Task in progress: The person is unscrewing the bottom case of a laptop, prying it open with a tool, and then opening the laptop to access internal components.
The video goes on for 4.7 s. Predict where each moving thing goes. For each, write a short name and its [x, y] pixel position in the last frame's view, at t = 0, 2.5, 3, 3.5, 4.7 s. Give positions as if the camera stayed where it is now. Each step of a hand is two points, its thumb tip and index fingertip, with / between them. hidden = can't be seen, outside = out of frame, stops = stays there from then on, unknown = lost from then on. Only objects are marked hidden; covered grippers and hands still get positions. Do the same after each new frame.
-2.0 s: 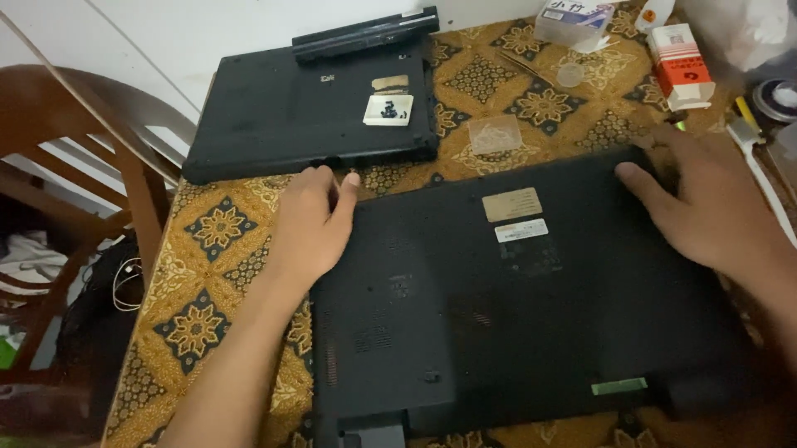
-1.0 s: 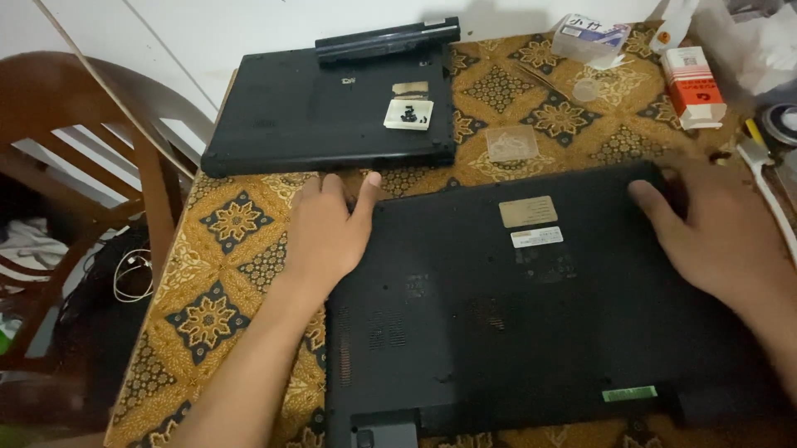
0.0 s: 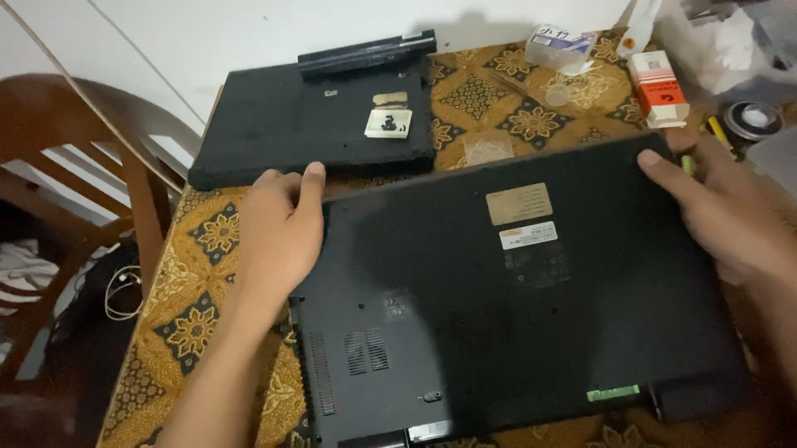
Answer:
black Acer laptop with stickers: [511, 289] [522, 311] [513, 333] [512, 337] [508, 350]
left hand: [315, 164]/[302, 225] [232, 383]/[252, 346] outside/[331, 392] outside/[333, 403] outside

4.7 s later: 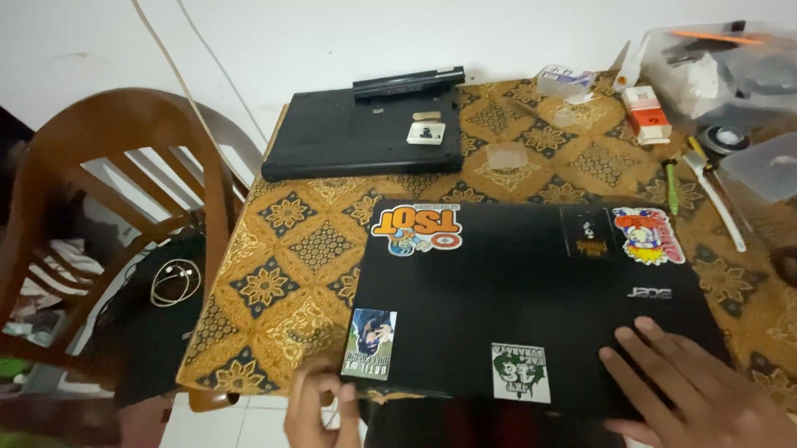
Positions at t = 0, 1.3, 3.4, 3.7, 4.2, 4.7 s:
black Acer laptop with stickers: [529, 305] [534, 302] [527, 215] [527, 212] [514, 204] [511, 208]
left hand: [348, 381]/[349, 398] [383, 364]/[375, 314] [396, 336]/[387, 304] [463, 275]/[452, 228] [489, 229]/[484, 202] [483, 233]/[485, 201]
right hand: [609, 439]/[606, 357] [687, 278]/[675, 283] unknown

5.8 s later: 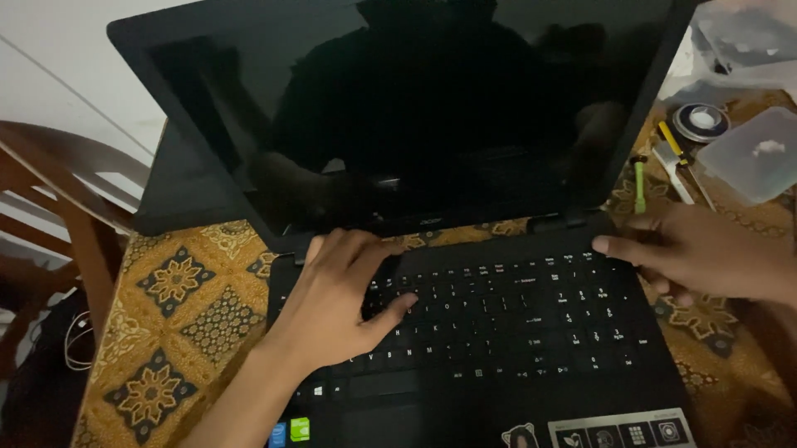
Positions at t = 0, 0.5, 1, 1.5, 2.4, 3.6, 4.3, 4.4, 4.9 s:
left hand: [412, 299]/[404, 249] [425, 326]/[416, 251] [427, 338]/[417, 255] [430, 338]/[416, 255] [431, 332]/[411, 269] [436, 328]/[424, 266] stops
right hand: [603, 252]/[603, 244] [605, 249]/[598, 248] [624, 301]/[674, 323] [616, 265]/[635, 271] [606, 230]/[613, 206] [595, 211]/[602, 228] [591, 220]/[599, 221] [590, 221]/[600, 222] [600, 214]/[602, 217]

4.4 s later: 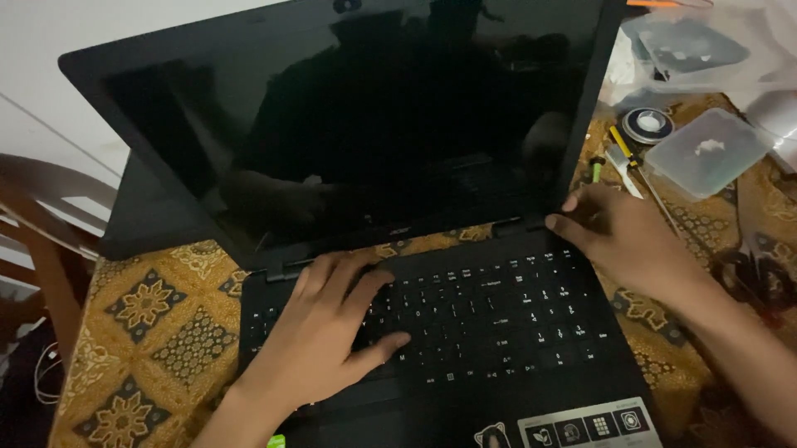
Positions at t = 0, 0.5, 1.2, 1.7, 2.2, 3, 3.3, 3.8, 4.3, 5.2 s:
right hand: [551, 225]/[561, 225] [560, 217]/[563, 220] [566, 211]/[575, 222] [543, 217]/[563, 221] [546, 222]/[566, 214] [543, 213]/[586, 227] [537, 218]/[573, 215] [547, 217]/[574, 223] [543, 216]/[578, 215] [580, 196]/[595, 211]

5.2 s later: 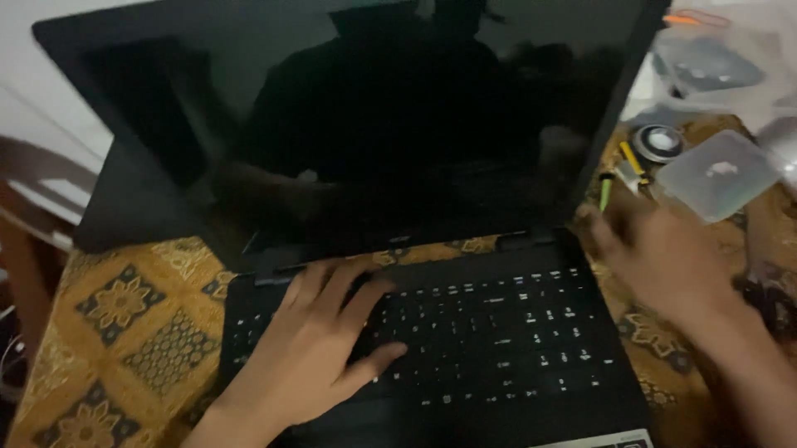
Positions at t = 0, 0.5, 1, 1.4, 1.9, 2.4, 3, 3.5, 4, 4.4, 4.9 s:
black Acer laptop with stickers: [405, 259] [408, 243] [404, 242] [405, 245] [409, 251] [415, 263] [211, 317] [244, 300] [305, 267] [312, 265] [297, 265]
left hand: [401, 343]/[390, 288] [394, 343]/[386, 280] [395, 345]/[386, 282] [396, 338]/[386, 284] [198, 220]/[188, 211] [198, 220]/[210, 205] outside outside/[16, 297] [69, 249]/[97, 256] [62, 248]/[60, 257] [63, 251]/[88, 251]
right hand: [590, 213]/[603, 229] outside [721, 162]/[739, 152] [605, 222]/[606, 219] [583, 239]/[584, 260] [585, 297]/[609, 309] [417, 286]/[426, 285] [419, 312]/[439, 305] [454, 319]/[492, 318] [456, 318]/[501, 323] [575, 230]/[552, 252]

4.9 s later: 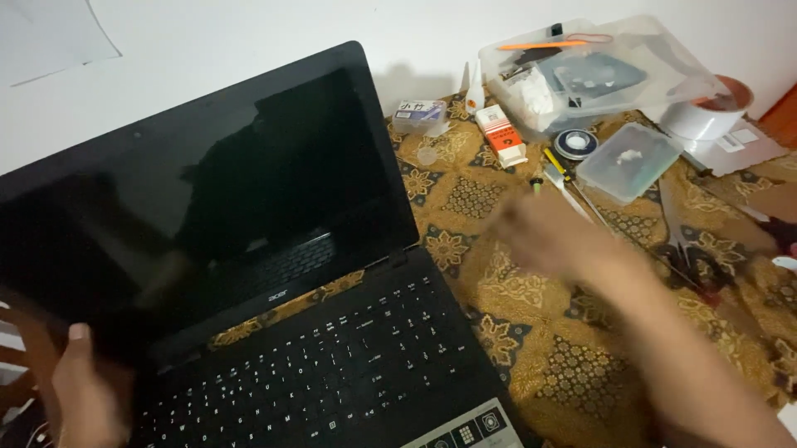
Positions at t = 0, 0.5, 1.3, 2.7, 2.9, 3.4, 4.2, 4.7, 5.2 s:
small clear plastic tool box: [629, 163] [626, 161] [612, 150] [408, 329] [403, 322] [404, 326] [401, 318] [401, 317] [398, 311]
left hand: [80, 327]/[101, 325] [88, 335]/[68, 336] [142, 345]/[83, 332] [362, 387]/[336, 294] [364, 383]/[310, 288] [369, 389]/[347, 298] [366, 393]/[336, 285] [365, 396]/[333, 284] [359, 401]/[327, 288]
right hand: [500, 232]/[490, 253] [577, 161]/[614, 174] [610, 215]/[630, 117] [431, 296]/[419, 268] [440, 258]/[449, 246] [380, 341]/[381, 313] [405, 333]/[382, 335] [413, 333]/[371, 341] [389, 340]/[372, 334]

